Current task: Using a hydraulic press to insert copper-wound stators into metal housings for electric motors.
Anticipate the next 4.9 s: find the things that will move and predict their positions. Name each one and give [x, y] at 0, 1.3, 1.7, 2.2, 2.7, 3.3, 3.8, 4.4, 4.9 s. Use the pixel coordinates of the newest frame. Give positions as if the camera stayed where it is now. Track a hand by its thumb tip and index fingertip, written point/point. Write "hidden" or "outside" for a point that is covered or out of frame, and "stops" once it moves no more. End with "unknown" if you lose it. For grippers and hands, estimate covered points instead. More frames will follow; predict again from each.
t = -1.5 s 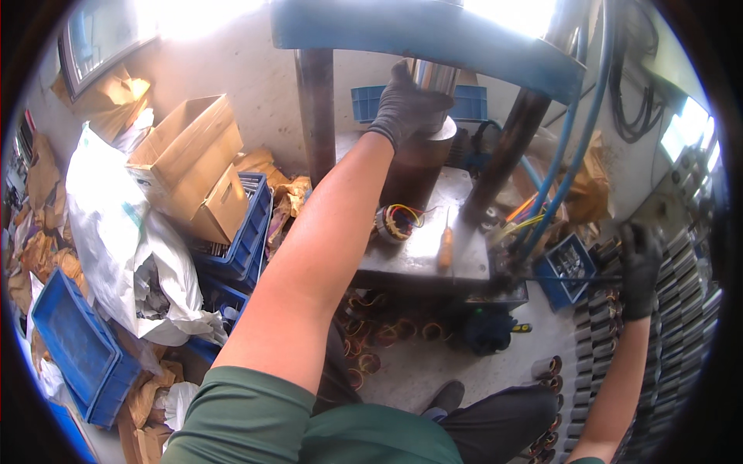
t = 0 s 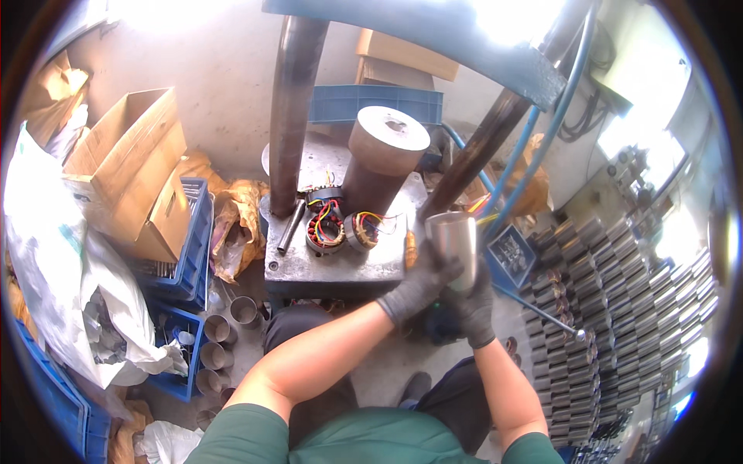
shiny steel motor housing: [452, 246] [435, 240] [429, 242] [441, 229] [440, 245] [398, 231] [332, 193] [405, 220] [478, 326]
dull grey metal support sleeve: hidden hidden hidden hidden hidden [436, 291] [438, 129] [406, 110] [406, 110]
left hand: [460, 256]/[445, 232] [410, 286]/[403, 265] [405, 289]/[398, 267] [404, 288]/[398, 265] [407, 285]/[403, 263] [407, 232]/[396, 210] [322, 191]/[329, 172] [413, 246]/[392, 192] [417, 302]/[423, 272]
right hand: [441, 285]/[466, 258] [428, 269]/[456, 243] [423, 271]/[450, 248] [441, 259]/[462, 242] [439, 271]/[460, 251] [438, 313]/[450, 270] [420, 151]/[441, 124] [434, 208]/[427, 187] [486, 334]/[479, 327]

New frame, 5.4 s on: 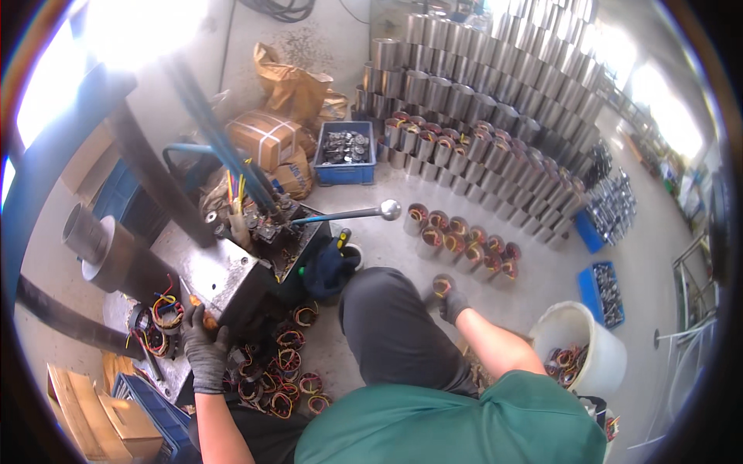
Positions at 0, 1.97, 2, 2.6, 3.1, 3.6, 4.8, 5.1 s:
copper-wound stator with coloured leads: [167, 313] [174, 314] [175, 313] [187, 300] [225, 309] [231, 317] stops
left hand: [223, 333]/[201, 308] [188, 325]/[160, 312] [191, 325]/[163, 310] [207, 310]/[182, 307] [223, 312]/[192, 294] [227, 313]/[211, 301] [227, 309]/[208, 293] [230, 307]/[213, 294]
right hand: [444, 289]/[442, 292] [370, 256]/[366, 255] [366, 256]/[361, 255] [203, 295]/[200, 288] [222, 285]/[213, 294] [227, 282]/[219, 292] [224, 313]/[219, 283] [217, 310]/[214, 294]

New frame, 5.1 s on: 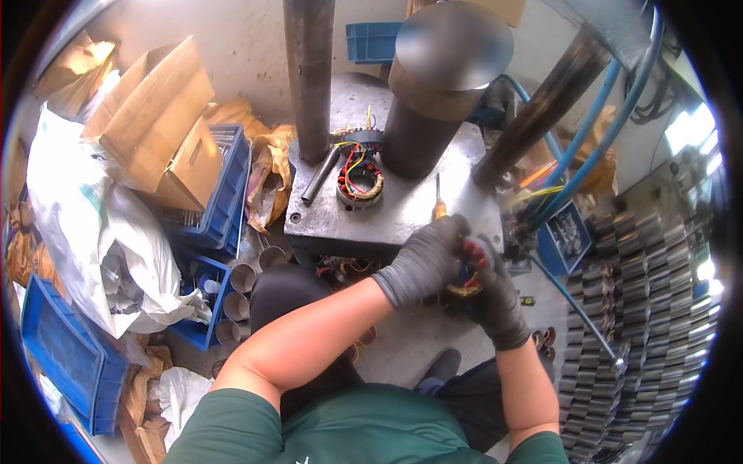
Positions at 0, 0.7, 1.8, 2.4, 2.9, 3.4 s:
copper-wound stator with coloured leads: [467, 268] [487, 268] [515, 118] [467, 6] [458, 9] [470, 11]
left hand: [470, 262]/[465, 231] [472, 303]/[495, 224] [503, 149]/[497, 73] [479, 24]/outside [465, 23]/[449, 4] [478, 28]/[444, 9]
right hand: [487, 266]/[471, 236] [511, 259]/[488, 238] [477, 272]/[468, 266] [455, 291]/[443, 280] [444, 302]/[434, 283] [453, 309]/[443, 295]

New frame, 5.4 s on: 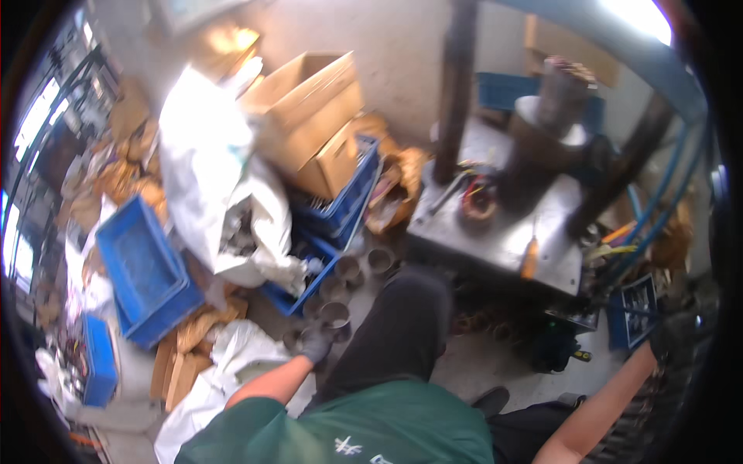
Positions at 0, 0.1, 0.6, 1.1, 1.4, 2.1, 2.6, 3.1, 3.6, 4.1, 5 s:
shiny steel motor housing: [334, 319] [335, 301] [412, 140] [508, 35] [519, 30] [557, 39] [557, 41] [556, 49] [571, 50] [571, 49] [569, 57]
blue press lever with ball knob: hidden [641, 314] [631, 312] [622, 311] [625, 312] [634, 324] [634, 328] [620, 349] [595, 366] [596, 369] [624, 350]
left hand: [336, 329]/[328, 322] [330, 302]/[322, 298] [386, 130]/[410, 117] [520, 23]/[493, 13] [533, 18]/[501, 7] [576, 42]/[547, 14] [576, 51]/[544, 17] [531, 79]/[551, 78] [585, 105]/[556, 76] [580, 105]/[553, 76] [577, 103]/[551, 76]

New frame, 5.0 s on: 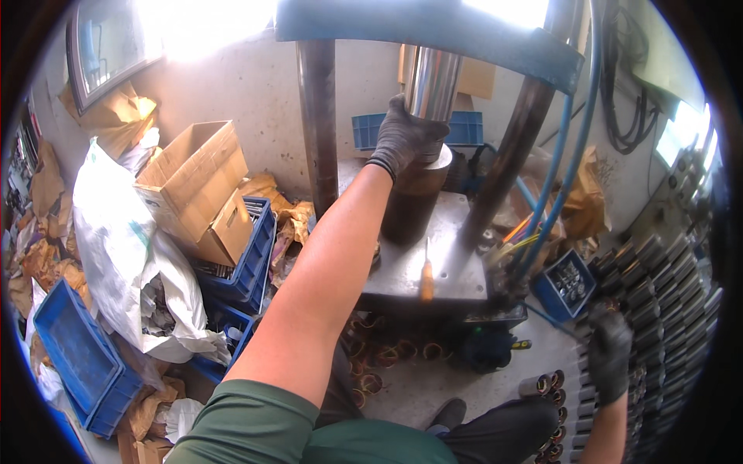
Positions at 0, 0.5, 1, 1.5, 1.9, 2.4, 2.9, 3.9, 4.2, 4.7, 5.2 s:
shiny steel motor housing: [432, 85] [431, 82] [429, 88] [428, 94] [427, 99] [429, 107] stops
blue press lever with ball knob: [560, 326] [551, 330] [540, 348] [542, 347] [542, 346] [541, 346] [543, 347] [544, 341] [544, 341] [543, 344] [558, 321]
left hand: [443, 126]/[417, 107] [441, 124]/[417, 106] [444, 128]/[410, 102] [450, 122]/[419, 106] [443, 123]/[418, 109] [444, 130]/[417, 114] [442, 134]/[417, 118] [442, 140]/[419, 124] [441, 140]/[417, 123] [441, 142]/[416, 122] [447, 135]/[411, 105]
right hand: [595, 334]/[593, 322] [574, 350]/[586, 330] [541, 404]/[545, 402] [547, 398]/[550, 397] [548, 399]/[553, 398] [547, 403]/[550, 396] [552, 405]/[548, 394] [558, 393]/[554, 385] [555, 397]/[552, 388] [555, 398]/[550, 389] [602, 317]/[602, 306]

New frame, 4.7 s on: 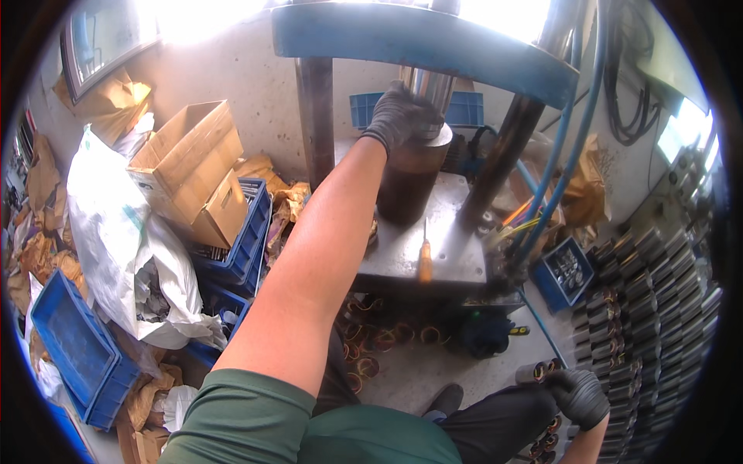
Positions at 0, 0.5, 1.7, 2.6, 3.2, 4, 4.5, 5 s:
dull grey metal support sleeve: hidden hidden hidden hidden hidden [445, 126] [422, 108] [422, 108]
shiny steel motor housing: [427, 92] [430, 90] [444, 237] [461, 242] [429, 250] [366, 197] [374, 196] [461, 264]
blue press lever with ball knob: [544, 331] [560, 307] [565, 321] stops
left hand: [441, 120]/[416, 100] [448, 112]/[410, 83] [449, 236]/[450, 226] [439, 289]/[436, 261] [429, 240]/[437, 238] [323, 191]/[383, 184] [329, 188]/[388, 182] [460, 303]/[451, 231]
right hand: [554, 387]/[549, 377] [604, 305]/[604, 294] [464, 299]/[487, 260] [462, 274]/[484, 244] [437, 289]/[462, 255] [431, 154]/[454, 116] [433, 142]/[456, 123] [481, 262]/[469, 240]

